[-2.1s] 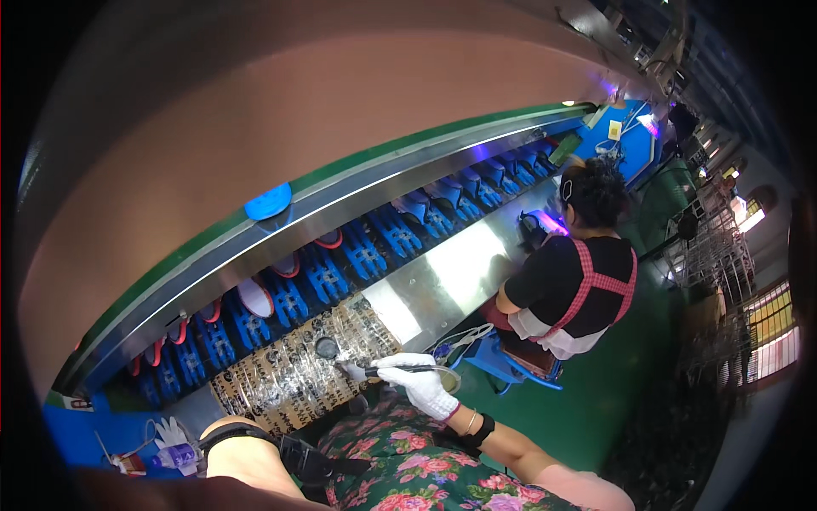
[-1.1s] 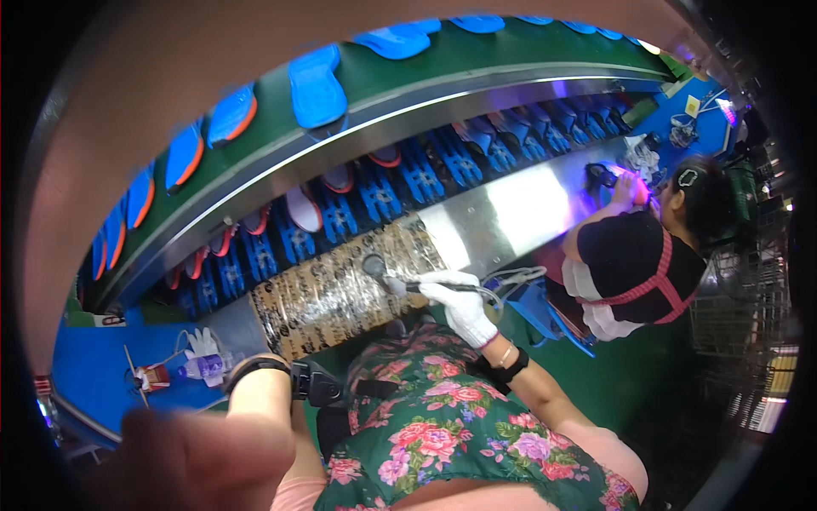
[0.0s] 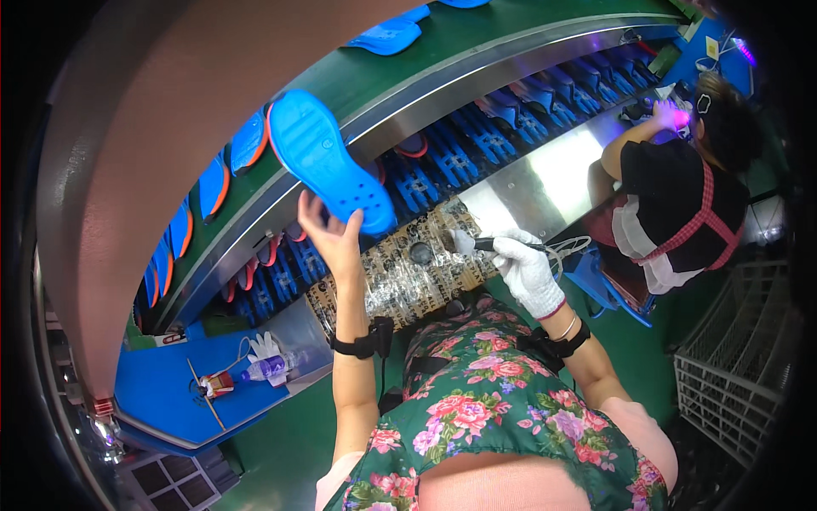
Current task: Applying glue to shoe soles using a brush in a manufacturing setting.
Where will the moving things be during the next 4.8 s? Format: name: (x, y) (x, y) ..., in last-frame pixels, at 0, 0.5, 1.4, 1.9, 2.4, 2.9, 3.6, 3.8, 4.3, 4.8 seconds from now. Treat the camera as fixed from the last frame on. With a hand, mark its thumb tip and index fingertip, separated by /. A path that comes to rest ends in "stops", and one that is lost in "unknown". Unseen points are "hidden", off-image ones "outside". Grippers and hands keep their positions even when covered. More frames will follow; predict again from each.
glue brush with black handle: (484, 244) (454, 240) (427, 214) (404, 275) (424, 260) (425, 306) (437, 318) (435, 297) (452, 278) (448, 261)
blue shoe sole with orange edge: (329, 162) (421, 252) (427, 260) (407, 258) (403, 261) (379, 256) (390, 237) (407, 233) (407, 245) (420, 261)
left hand: (357, 209)/(314, 192) (401, 270)/(435, 237) (365, 267)/(421, 232) (354, 265)/(398, 229) (342, 269)/(396, 235) (324, 274)/(399, 234) (325, 236)/(404, 208) (342, 218)/(422, 208) (372, 228)/(430, 225) (385, 269)/(417, 254)
right hand: (499, 243)/(493, 232) (473, 249)/(465, 232) (448, 249)/(439, 231) (433, 290)/(419, 280) (448, 288)/(438, 278) (452, 321)/(441, 316) (466, 331)/(454, 324) (462, 321)/(449, 315) (468, 284)/(462, 273) (466, 271)/(460, 264)

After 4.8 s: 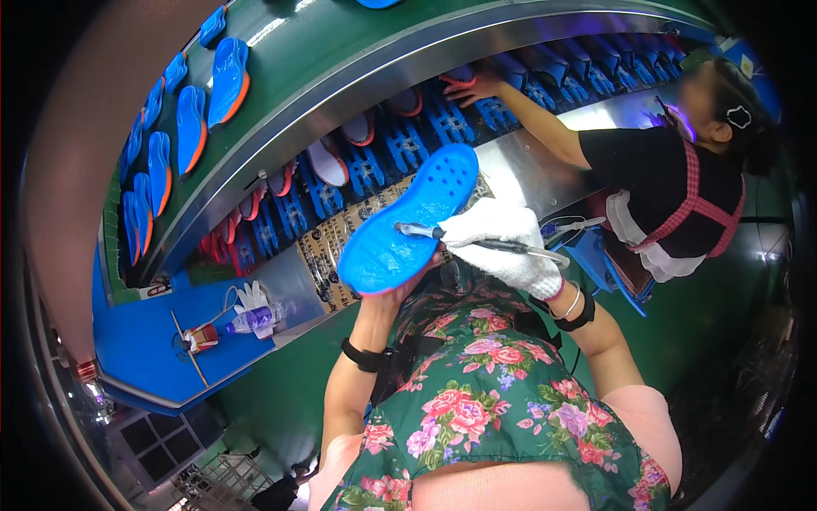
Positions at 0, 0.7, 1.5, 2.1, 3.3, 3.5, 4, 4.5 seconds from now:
glue brush with black handle: (440, 233) (412, 165) (401, 227) (410, 231) (423, 269) (414, 259) (425, 202) (462, 211)
blue shoe sole with orange edge: (411, 224) (417, 216) (373, 175) (366, 173) (419, 169) (403, 167) (395, 203) (251, 71)
left hand: (373, 229)/(408, 216) (392, 238)/(437, 212) (345, 208)/(405, 165) (329, 191)/(400, 152) (355, 184)/(411, 169) (347, 187)/(410, 168) (355, 212)/(416, 198) (214, 103)/(272, 51)
right hand: (459, 246)/(453, 238) (438, 217)/(416, 199) (427, 250)/(416, 237) (432, 260)/(422, 250) (450, 296)/(435, 294) (442, 280)/(434, 273) (449, 224)/(441, 215) (480, 218)/(474, 205)

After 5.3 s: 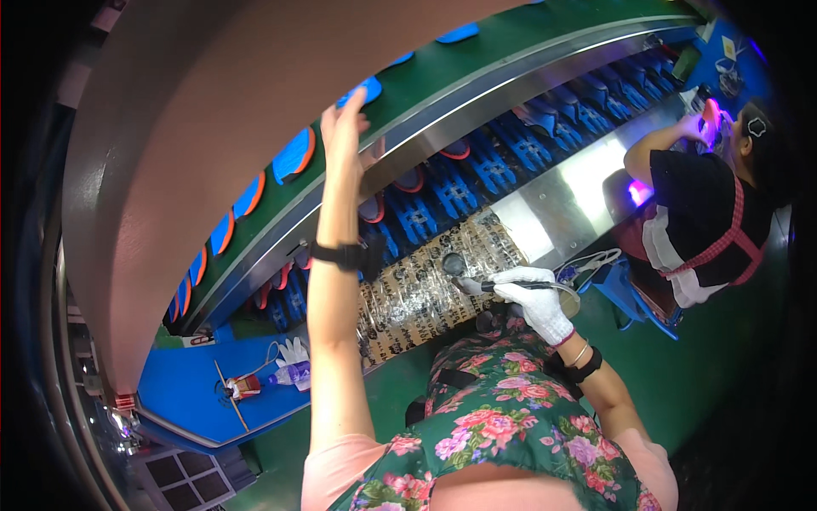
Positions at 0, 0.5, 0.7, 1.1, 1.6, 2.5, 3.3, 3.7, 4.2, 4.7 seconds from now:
glue brush with black handle: (488, 286) (506, 276) (520, 270) (472, 265) (458, 241) (447, 305) (445, 297) (448, 309) (446, 344) (463, 280)
blue shoe sole with orange edge: (360, 93) (366, 115) (378, 182) (451, 270) (469, 284) (437, 276) (400, 265) (405, 262) (426, 264) (429, 283)
left hand: (349, 101)/(341, 103) (349, 145)/(338, 148) (389, 234)/(350, 199) (430, 281)/(454, 259) (418, 276)/(459, 246) (372, 281)/(433, 252) (348, 277)/(409, 247) (346, 270)/(410, 245) (366, 243)/(445, 241) (408, 268)/(446, 260)
right hand: (499, 289)/(495, 280) (519, 280)/(514, 269) (536, 275)/(532, 262) (492, 277)/(488, 264) (474, 283)/(462, 267) (470, 319)/(462, 309) (461, 327)/(454, 316) (466, 338)/(455, 328) (470, 361)/(453, 357) (480, 291)/(473, 278)

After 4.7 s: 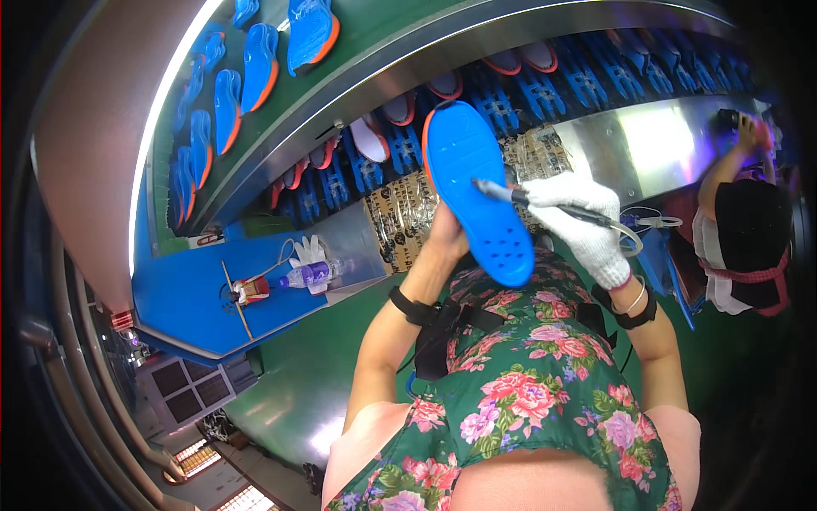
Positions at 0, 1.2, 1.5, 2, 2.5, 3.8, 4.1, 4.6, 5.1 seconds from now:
glue brush with black handle: (518, 197) (492, 154) (495, 149) (472, 185) (495, 186) (499, 276) (502, 265) (541, 161) (535, 222)
blue shoe sole with orange edge: (476, 192) (491, 185) (482, 176) (455, 134) (456, 138) (526, 158) (524, 148) (514, 169) (511, 159)
left hand: (450, 170)/(493, 171) (463, 202)/(504, 182) (451, 195)/(494, 173) (419, 164)/(475, 128) (405, 162)/(475, 126) (444, 164)/(523, 145) (449, 158)/(525, 147) (451, 173)/(514, 169) (462, 177)/(515, 165)
right hand: (535, 214)/(531, 197) (514, 207)/(497, 184) (512, 198)/(507, 177) (501, 203)/(494, 182) (511, 225)/(504, 212) (522, 297)/(510, 287) (526, 277)/(523, 268) (555, 181)/(554, 169) (541, 249)/(538, 236)

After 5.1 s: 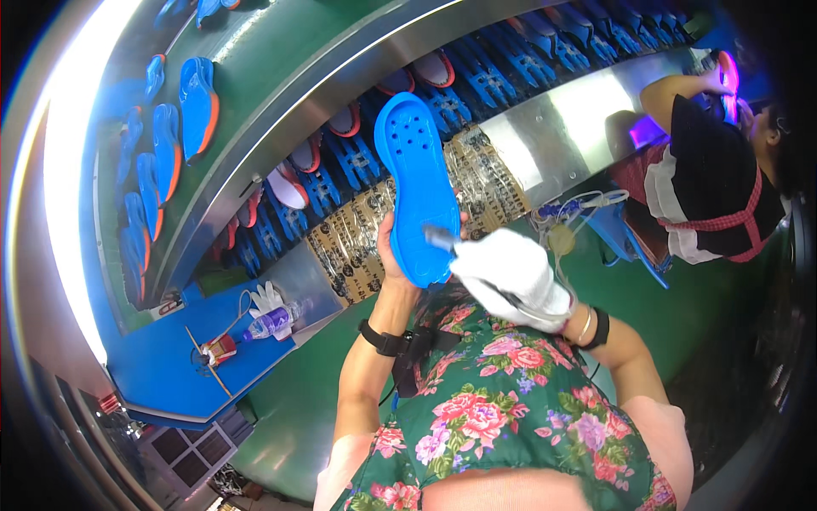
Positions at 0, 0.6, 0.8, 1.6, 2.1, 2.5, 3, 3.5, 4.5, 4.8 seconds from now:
glue brush with black handle: (457, 247) (441, 270) (472, 267) (471, 223) (477, 217) (489, 218) (495, 219) (447, 178) (451, 181) (440, 232)
blue shoe sole with orange edge: (419, 189) (388, 169) (366, 179) (234, 70) (220, 70) stops
blue shoe sole with orange edge: hidden outside outside outside outside (295, 7) (354, 171) (443, 211) (459, 230) (431, 222)
left hand: (382, 210)/(436, 184) (352, 217)/(428, 169) (338, 229)/(406, 169) (217, 116)/(253, 76) outside (294, 51)/(276, 56) (363, 200)/(370, 163) (349, 200)/(415, 153) (349, 213)/(411, 164) (350, 216)/(394, 177)
right hand: (469, 271)/(461, 261) (463, 286)/(461, 279) (492, 270)/(484, 257) (488, 221)/(481, 209) (490, 219)/(483, 207) (504, 220)/(497, 207) (515, 232)/(511, 213) (473, 209)/(469, 185) (475, 225)/(465, 205) (464, 266)/(457, 252)

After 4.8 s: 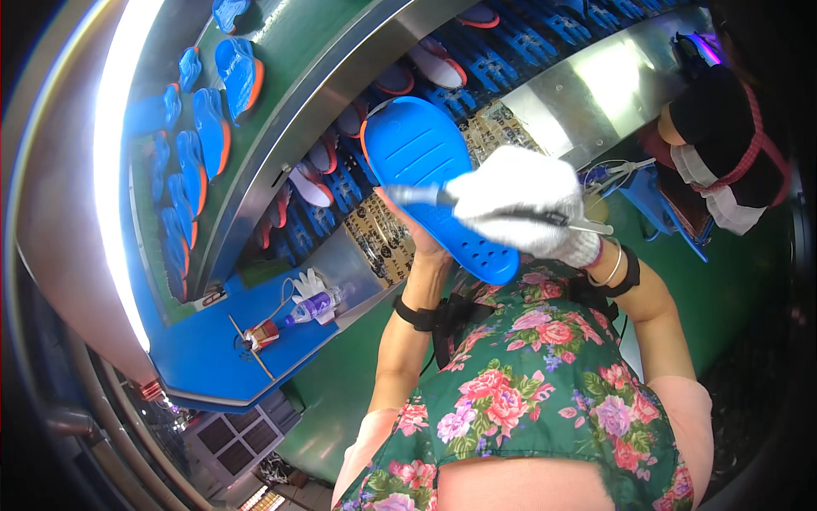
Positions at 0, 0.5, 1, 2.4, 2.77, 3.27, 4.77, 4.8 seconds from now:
glue brush with black handle: (444, 197) (437, 221) (437, 242) (478, 205) (480, 199) (466, 156) (431, 198) (432, 211)
blue shoe sole with orange edge: (437, 189) (410, 183) (377, 168) (431, 186) (460, 191) (451, 171) (392, 142) (390, 147)
left hand: (373, 196)/(413, 157) (351, 197)/(446, 167) (330, 195)/(411, 163) (394, 169)/(451, 159) (439, 199)/(473, 190) (415, 198)/(465, 165) (370, 175)/(439, 130) (367, 178)/(435, 130)
right hand: (472, 229)/(461, 215) (467, 256)/(449, 246) (466, 259)/(452, 250) (498, 223)/(491, 209) (494, 213)/(486, 204) (493, 188)/(485, 172) (460, 224)/(443, 216) (462, 228)/(447, 220)

